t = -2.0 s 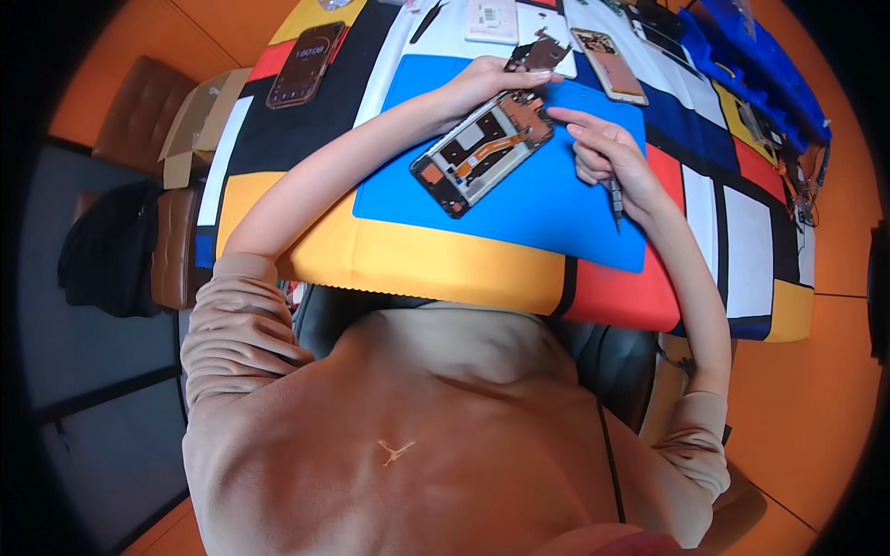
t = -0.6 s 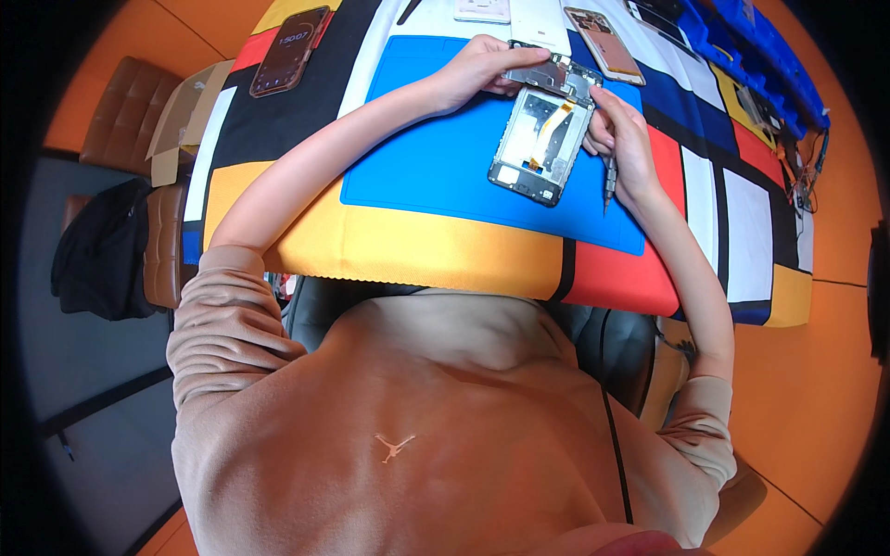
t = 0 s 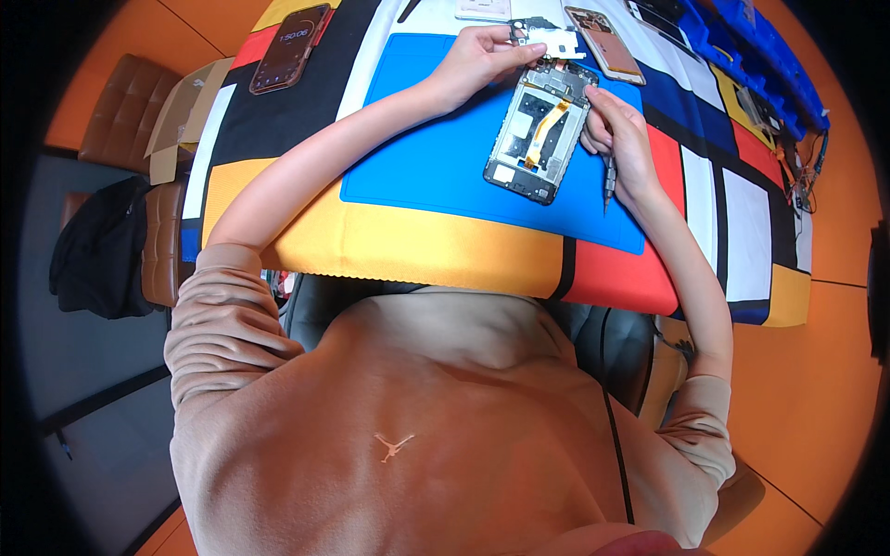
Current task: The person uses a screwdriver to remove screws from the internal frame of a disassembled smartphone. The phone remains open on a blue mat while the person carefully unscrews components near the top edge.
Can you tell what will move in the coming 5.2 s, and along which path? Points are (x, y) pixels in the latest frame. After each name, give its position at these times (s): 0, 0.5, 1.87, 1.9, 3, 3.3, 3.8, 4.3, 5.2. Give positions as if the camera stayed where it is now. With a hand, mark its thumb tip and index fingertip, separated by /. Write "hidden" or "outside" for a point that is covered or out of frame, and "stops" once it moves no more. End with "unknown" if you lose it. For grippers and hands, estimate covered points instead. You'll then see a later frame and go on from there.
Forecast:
disassembled smartphone with orange ribbon cable: (542, 131) (540, 132) (534, 133) stops
small metal motherboard cover plate: (548, 40) (564, 72) (556, 81) (556, 81) (546, 81) (541, 77) (547, 72) (549, 75) (539, 79)
silver precision screwdriver: (610, 170) (610, 169) (613, 168) (613, 168) (624, 168) (627, 165) (619, 175) (619, 175) (666, 135)
left hand: (540, 51)/(543, 62) (558, 87)/(532, 100) (552, 61)/(537, 87) (551, 60)/(539, 85) (534, 53)/(532, 68) (530, 47)/(524, 63) (529, 44)/(540, 56) (530, 45)/(535, 59) (522, 51)/(512, 61)
right hand: (588, 86)/(583, 109) (590, 85)/(588, 113) (579, 92)/(590, 118) (578, 92)/(590, 118) (604, 84)/(579, 78) (596, 83)/(591, 72) (577, 91)/(563, 97) (576, 93)/(565, 100) (691, 77)/(698, 65)

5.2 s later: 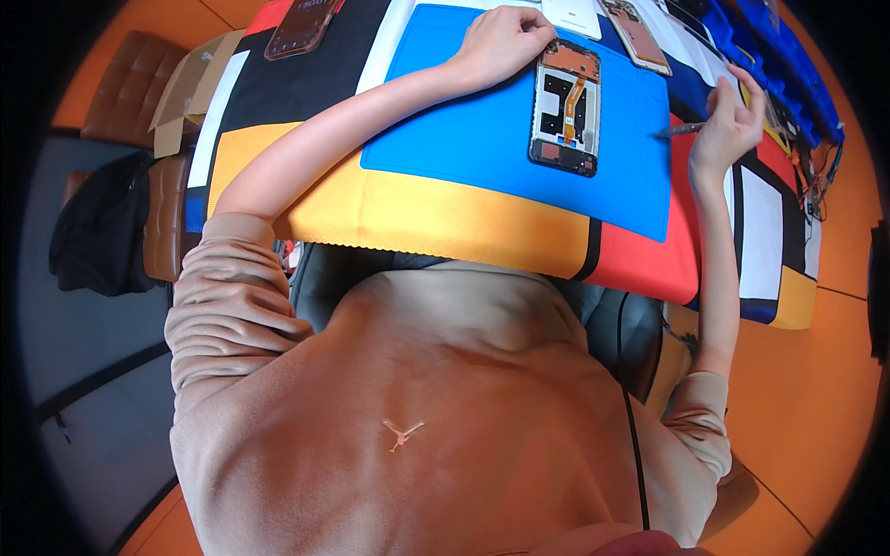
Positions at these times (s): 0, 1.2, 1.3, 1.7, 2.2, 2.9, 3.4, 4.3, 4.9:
silver precision screwdriver: (691, 128) (671, 78) (670, 77) (666, 73) (658, 72) (643, 79) stops
left hand: (551, 32)/(540, 40) (551, 29)/(551, 37) (551, 29)/(550, 37) (554, 34)/(549, 42) (560, 50)/(546, 47) (577, 94)/(585, 86) (575, 88)/(586, 85) (585, 94)/(588, 81) (587, 95)/(584, 83)
right hand: (719, 74)/(727, 64) (694, 67)/(656, 65) (692, 66)/(655, 65) (691, 64)/(653, 61) (667, 58)/(638, 61) (654, 61)/(629, 70) stops

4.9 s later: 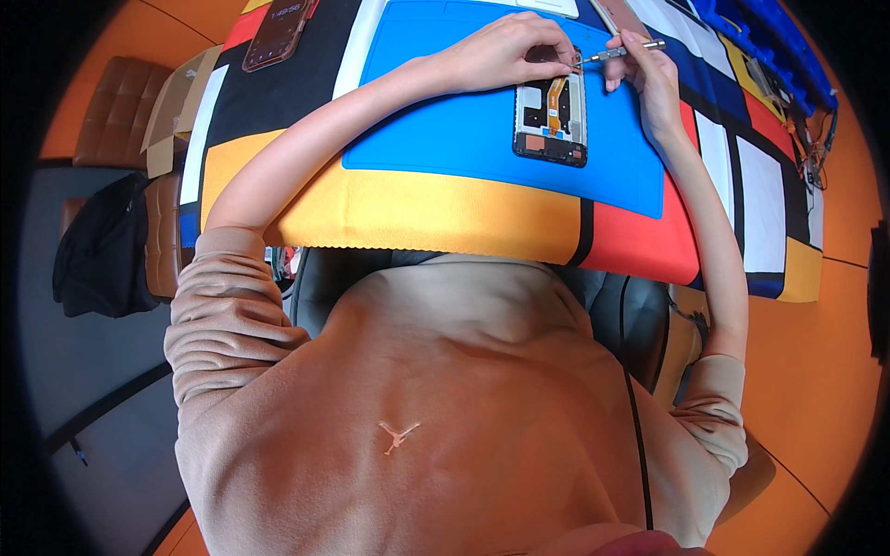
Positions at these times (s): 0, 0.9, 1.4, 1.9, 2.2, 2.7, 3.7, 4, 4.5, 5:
left hand: (569, 75)/(565, 63) (566, 76)/(563, 66) (561, 77)/(567, 71) (560, 77)/(566, 71) (560, 76)/(568, 70) (557, 73)/(564, 68) (553, 87)/(564, 85) stops
right hand: (633, 37)/(608, 47) (634, 37)/(608, 45) (641, 37)/(616, 48) (638, 37)/(614, 49) (636, 37)/(614, 49) (619, 39)/(607, 52) (601, 61)/(596, 36) stops

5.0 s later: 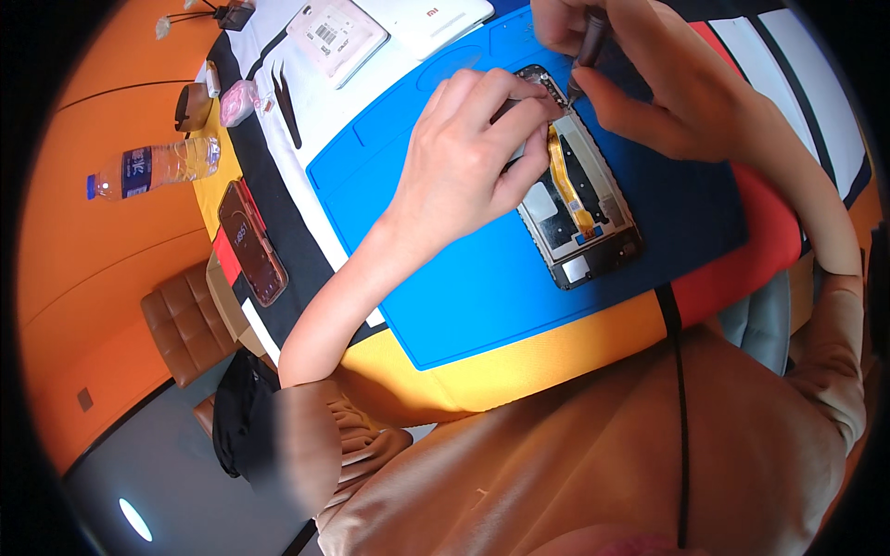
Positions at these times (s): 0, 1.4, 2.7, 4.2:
silver precision screwdriver: (585, 58) (595, 64) (592, 38) (589, 57)
right hand: (577, 89)/(561, 49) (559, 76)/(559, 49) (572, 77)/(576, 37) (592, 72)/(570, 43)

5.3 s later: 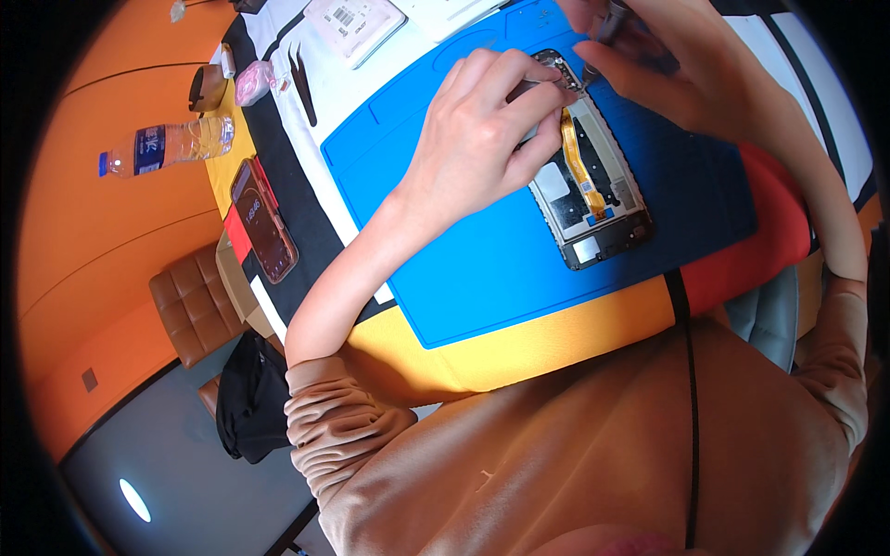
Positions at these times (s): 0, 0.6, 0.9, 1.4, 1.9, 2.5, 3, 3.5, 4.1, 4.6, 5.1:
silver precision screwdriver: (599, 44) (597, 40) (611, 34) (624, 31) (623, 28) (638, 19) outside outside outside (599, 13) (602, 18)
left hand: (550, 115)/(566, 104) (553, 111)/(566, 101) (565, 116)/(567, 104) (568, 130)/(566, 102) (576, 131)/(570, 103) (579, 127)/(575, 103) (555, 121)/(584, 96) (544, 115)/(577, 95) (534, 85)/(524, 60) (545, 94)/(534, 80) (537, 93)/(530, 79)
right hand: (602, 65)/(576, 30) (594, 54)/(594, 22) (597, 49)/(609, 22) (620, 40)/(613, 13) (624, 35)/outside (616, 18)/outside outside outside outside (569, 23)/(608, 1) (568, 31)/(612, 7)

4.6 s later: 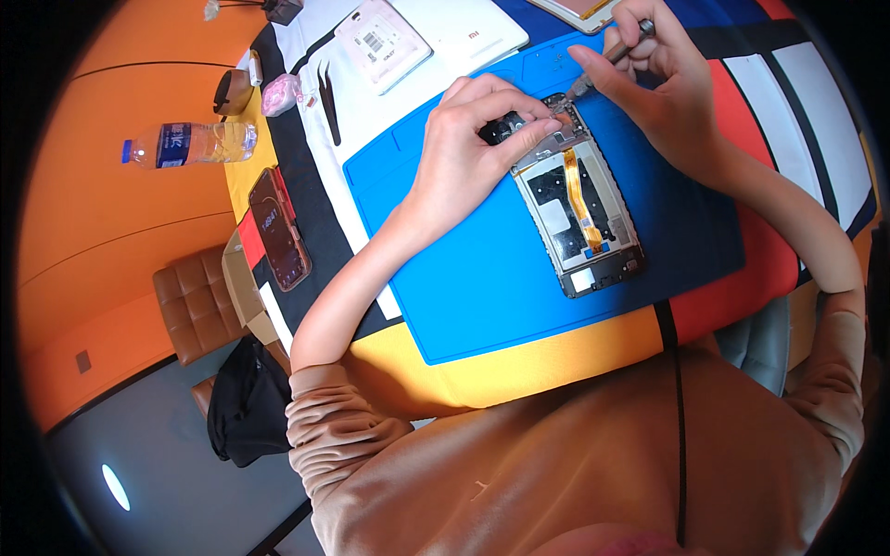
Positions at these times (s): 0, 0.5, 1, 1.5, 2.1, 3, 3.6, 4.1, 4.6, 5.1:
silver precision screwdriver: (609, 60) (611, 65) (627, 77) (628, 84) (627, 80) (623, 77) (622, 75) (619, 74) (623, 77) (629, 83)
right hand: (581, 69)/(618, 49) (580, 77)/(621, 55) (597, 72)/(637, 63) (598, 76)/(631, 68) (598, 74)/(630, 63) (593, 68)/(624, 57) (594, 63)/(617, 47) (597, 58)/(618, 42) (593, 68)/(622, 52) (597, 73)/(631, 63)

